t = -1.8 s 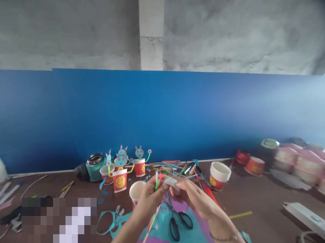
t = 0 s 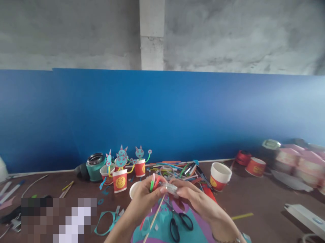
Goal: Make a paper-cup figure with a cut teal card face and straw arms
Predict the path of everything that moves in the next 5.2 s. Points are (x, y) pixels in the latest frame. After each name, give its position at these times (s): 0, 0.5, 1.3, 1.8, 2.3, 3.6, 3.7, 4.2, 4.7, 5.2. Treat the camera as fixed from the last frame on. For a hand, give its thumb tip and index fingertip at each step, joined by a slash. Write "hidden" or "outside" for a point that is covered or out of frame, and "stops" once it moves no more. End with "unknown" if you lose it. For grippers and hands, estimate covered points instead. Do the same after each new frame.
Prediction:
bunch of colored straws: (149, 198) (151, 199) (148, 199) (149, 200) (149, 201) (150, 205) stops
left hand: (166, 185)/(165, 186) (171, 188)/(169, 183) (169, 187)/(167, 184) (170, 189)/(167, 187) (170, 189)/(168, 189) (167, 190)/(159, 199) (168, 193)/(158, 200) (167, 192)/(160, 201) (167, 197)/(158, 202) (164, 198)/(157, 202)
right hand: (176, 190)/(173, 198) (173, 187)/(174, 191) (178, 190)/(173, 194) (173, 186)/(177, 196) (177, 189)/(176, 195) (171, 193)/(170, 189) (170, 197)/(170, 191) (170, 199)/(168, 198) (170, 201)/(169, 200) (171, 202)/(171, 194)

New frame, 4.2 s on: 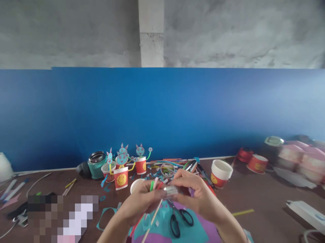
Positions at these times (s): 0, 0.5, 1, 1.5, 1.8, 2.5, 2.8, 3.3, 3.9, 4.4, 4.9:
left hand: (167, 189)/(160, 198) (166, 194)/(158, 199) (164, 195)/(157, 198) (168, 195)/(159, 201) (165, 195)/(159, 198) (163, 191)/(162, 195) (166, 197)/(158, 201) (165, 197)/(164, 200) (168, 195)/(163, 203) stops
right hand: (170, 196)/(168, 195) (170, 197)/(169, 196) (171, 199)/(171, 191) (167, 201)/(167, 197) (172, 202)/(172, 194) (168, 196)/(167, 188) (167, 197)/(168, 195) (172, 199)/(169, 193) (172, 199)/(169, 192) (170, 200)/(169, 196) (170, 199)/(169, 196)

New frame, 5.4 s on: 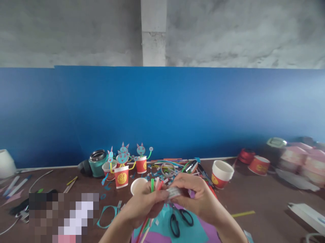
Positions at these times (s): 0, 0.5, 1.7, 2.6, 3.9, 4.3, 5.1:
clear tape roll: (174, 193) (174, 193) (172, 184) (171, 184) (173, 190) (173, 190) (172, 193)
bunch of colored straws: (152, 202) (152, 202) (149, 198) (146, 197) (157, 200) (158, 199) (157, 202)
left hand: (170, 191)/(160, 199) (168, 193)/(161, 197) (166, 179)/(162, 185) (163, 186)/(158, 194) (171, 184)/(166, 193) (169, 182)/(169, 193) (172, 184)/(168, 196)
right hand: (169, 197)/(169, 197) (169, 197)/(170, 198) (171, 187)/(169, 189) (169, 191)/(165, 180) (171, 179)/(169, 186) (170, 179)/(170, 188) (169, 183)/(172, 194)

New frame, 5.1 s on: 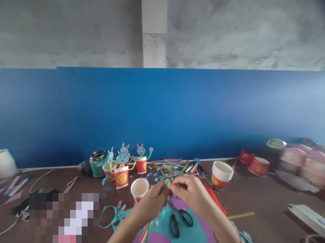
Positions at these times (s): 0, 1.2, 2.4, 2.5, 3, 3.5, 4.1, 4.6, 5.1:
clear tape roll: (172, 193) (172, 192) (171, 191) (171, 191) (172, 184) (172, 177) (171, 180) (173, 182) (175, 183)
bunch of colored straws: (157, 202) (157, 200) (154, 194) (154, 194) (162, 214) (161, 207) (156, 201) (154, 193) (154, 193)
left hand: (172, 184)/(168, 196) (170, 181)/(166, 194) (168, 182)/(165, 199) (169, 183)/(166, 201) (181, 203)/(178, 222) (180, 200)/(179, 207) (173, 190)/(171, 196) (166, 177)/(163, 185) (163, 180)/(164, 185)
right hand: (169, 184)/(172, 194) (170, 185)/(170, 191) (172, 192)/(165, 181) (175, 192)/(165, 180) (171, 175)/(168, 172) (174, 173)/(171, 166) (174, 182)/(168, 170) (171, 184)/(167, 175) (173, 186)/(167, 176)

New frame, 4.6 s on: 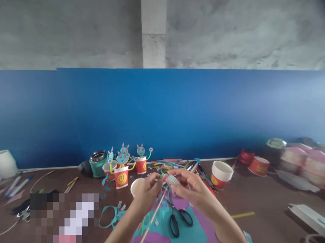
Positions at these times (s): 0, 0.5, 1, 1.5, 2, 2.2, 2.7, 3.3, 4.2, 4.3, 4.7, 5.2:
clear tape roll: (173, 182) (174, 183) (172, 183) (172, 184) (172, 193) (170, 194) (170, 183) (168, 179) (169, 185) (168, 185) hidden hidden
bunch of colored straws: (154, 193) (153, 193) (151, 191) (151, 193) (153, 195) (154, 196) (162, 203) (158, 204) (149, 192) (149, 193) (147, 190) (150, 191)
left hand: (165, 177)/(162, 185) (163, 180)/(163, 185) (161, 177)/(160, 183) (164, 174)/(162, 181) (170, 184)/(164, 192) (171, 188)/(166, 196) (176, 202)/(173, 201) (176, 196)/(171, 196) (162, 176)/(163, 180) (163, 175)/(162, 181) (160, 172)/(159, 180) (167, 184)/(162, 176)
right hand: (170, 184)/(167, 175) (173, 185)/(167, 176) (171, 187)/(165, 174) (175, 193)/(166, 173) (180, 194)/(165, 179) (177, 189)/(165, 179) (172, 177)/(166, 170) (169, 180)/(164, 168) (169, 191)/(162, 173) (168, 193)/(163, 172) unknown

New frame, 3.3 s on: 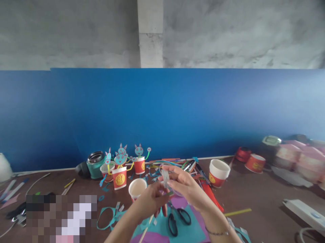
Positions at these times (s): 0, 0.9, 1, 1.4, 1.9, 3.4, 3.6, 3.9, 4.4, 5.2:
clear tape roll: (166, 178) (166, 184) (166, 184) hidden hidden (160, 181) (160, 181) (165, 182) (166, 184) (165, 186)
bunch of colored straws: (156, 204) (147, 192) (146, 193) (144, 190) (148, 191) (148, 197) (148, 197) stops
left hand: (174, 195)/(169, 195) (160, 176)/(161, 179) (160, 174)/(160, 181) (158, 172)/(156, 180) (164, 184)/(160, 176) (170, 195)/(163, 184) unknown
right hand: (166, 180)/(162, 168) (167, 191)/(160, 173) (166, 192)/(160, 171) unknown

